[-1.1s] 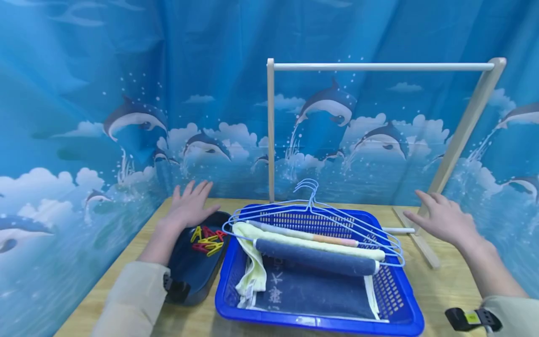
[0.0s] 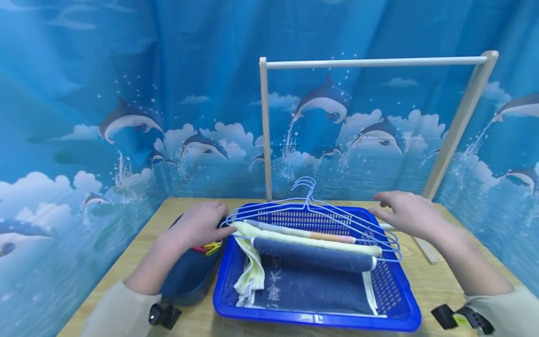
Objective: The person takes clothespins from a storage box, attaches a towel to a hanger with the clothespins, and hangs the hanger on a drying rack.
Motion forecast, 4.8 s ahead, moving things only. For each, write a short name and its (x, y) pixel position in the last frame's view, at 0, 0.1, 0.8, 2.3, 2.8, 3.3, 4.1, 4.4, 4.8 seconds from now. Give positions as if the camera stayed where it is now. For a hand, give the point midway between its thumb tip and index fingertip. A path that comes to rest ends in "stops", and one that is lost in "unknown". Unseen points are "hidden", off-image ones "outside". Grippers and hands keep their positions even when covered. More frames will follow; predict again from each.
light blue wire hanger: (306, 209) (306, 209) (306, 209) (305, 204) (304, 196) (306, 195) stops
left hand: (229, 227) (230, 230) (236, 257) stops
right hand: (370, 206) (369, 207) (346, 212) (346, 223) (351, 210) (353, 208) (358, 212) (361, 211) (356, 210)

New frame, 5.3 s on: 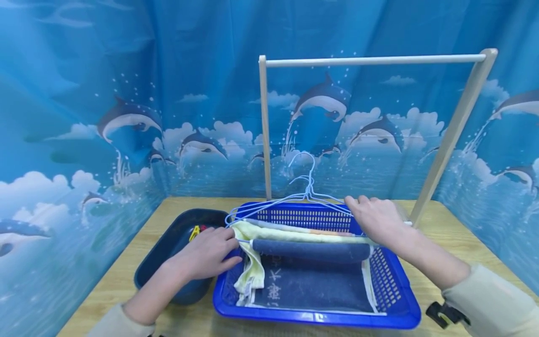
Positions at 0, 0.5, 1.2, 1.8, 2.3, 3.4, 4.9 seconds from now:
light blue wire hanger: (310, 195) (312, 185) (318, 178) (321, 178) stops
dark blue towel: (311, 275) (313, 271) (313, 265) (313, 264) (312, 268) stops
left hand: (236, 258) (226, 244) (204, 211) (201, 216) (203, 218) (213, 234) (217, 239)
right hand: (357, 209) (365, 203) (372, 197) (372, 196) (371, 201) stops

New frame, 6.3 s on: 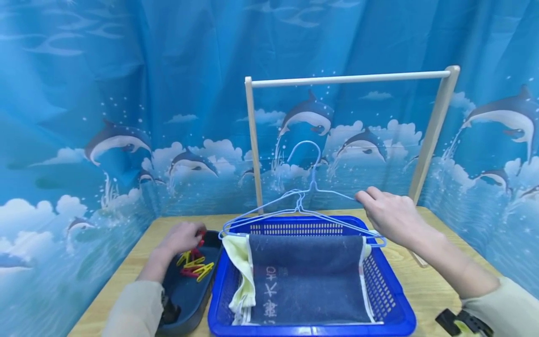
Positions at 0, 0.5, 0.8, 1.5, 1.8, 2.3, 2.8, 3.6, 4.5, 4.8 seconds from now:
light blue wire hanger: (313, 188) (314, 187) (317, 181) (320, 176) (319, 176) (317, 176) (317, 176) (315, 169) (310, 165) (310, 165)
red clothespin: (200, 242) (198, 238) (197, 238) (195, 236) (198, 233) (203, 224) (197, 219) (209, 216) (270, 223) (291, 223)
left hand: (203, 236) (199, 230) (197, 232) (196, 229) (197, 229) (203, 222) (204, 224) (208, 219) (267, 229) (293, 224)
right hand: (364, 204) (363, 203) (365, 198) (367, 196) (367, 196) (366, 195) (365, 195) (363, 185) (363, 181) (364, 181)

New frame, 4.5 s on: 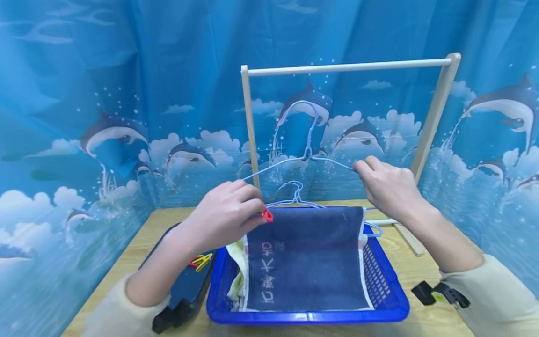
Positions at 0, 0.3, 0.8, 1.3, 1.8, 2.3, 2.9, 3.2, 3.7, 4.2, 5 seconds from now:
red clothespin: (266, 215) (287, 215) (311, 215) hidden hidden hidden hidden hidden hidden hidden (347, 213)
left hand: (264, 221) (290, 216) (315, 213) (336, 211) (346, 211) (354, 213) (354, 216) (352, 215) (350, 212) (349, 211) (308, 217)

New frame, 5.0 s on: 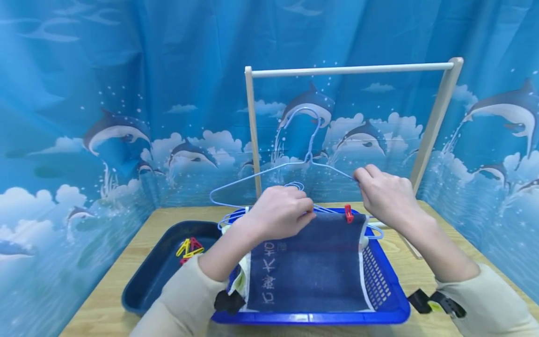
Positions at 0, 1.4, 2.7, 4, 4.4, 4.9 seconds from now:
left hand: (310, 218) (201, 219) (200, 224) (203, 254) (201, 257) (200, 251)

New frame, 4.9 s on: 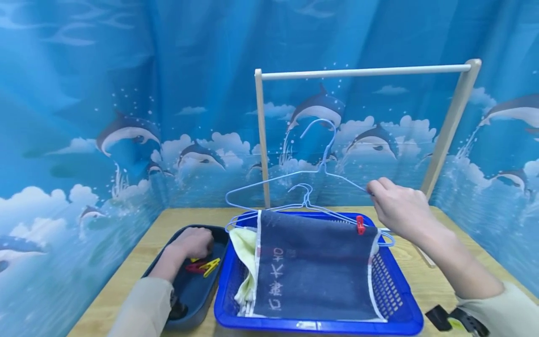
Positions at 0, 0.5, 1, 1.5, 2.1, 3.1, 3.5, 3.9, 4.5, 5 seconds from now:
yellow clothespin: (195, 258) (197, 255) (200, 243) (203, 231) (201, 224) (207, 220) (216, 219) (235, 214) (264, 214) (279, 208)
left hand: (207, 252) (204, 247) (202, 242) (205, 235) (202, 227) (210, 222) (218, 224) (233, 221) (262, 220) (278, 216)

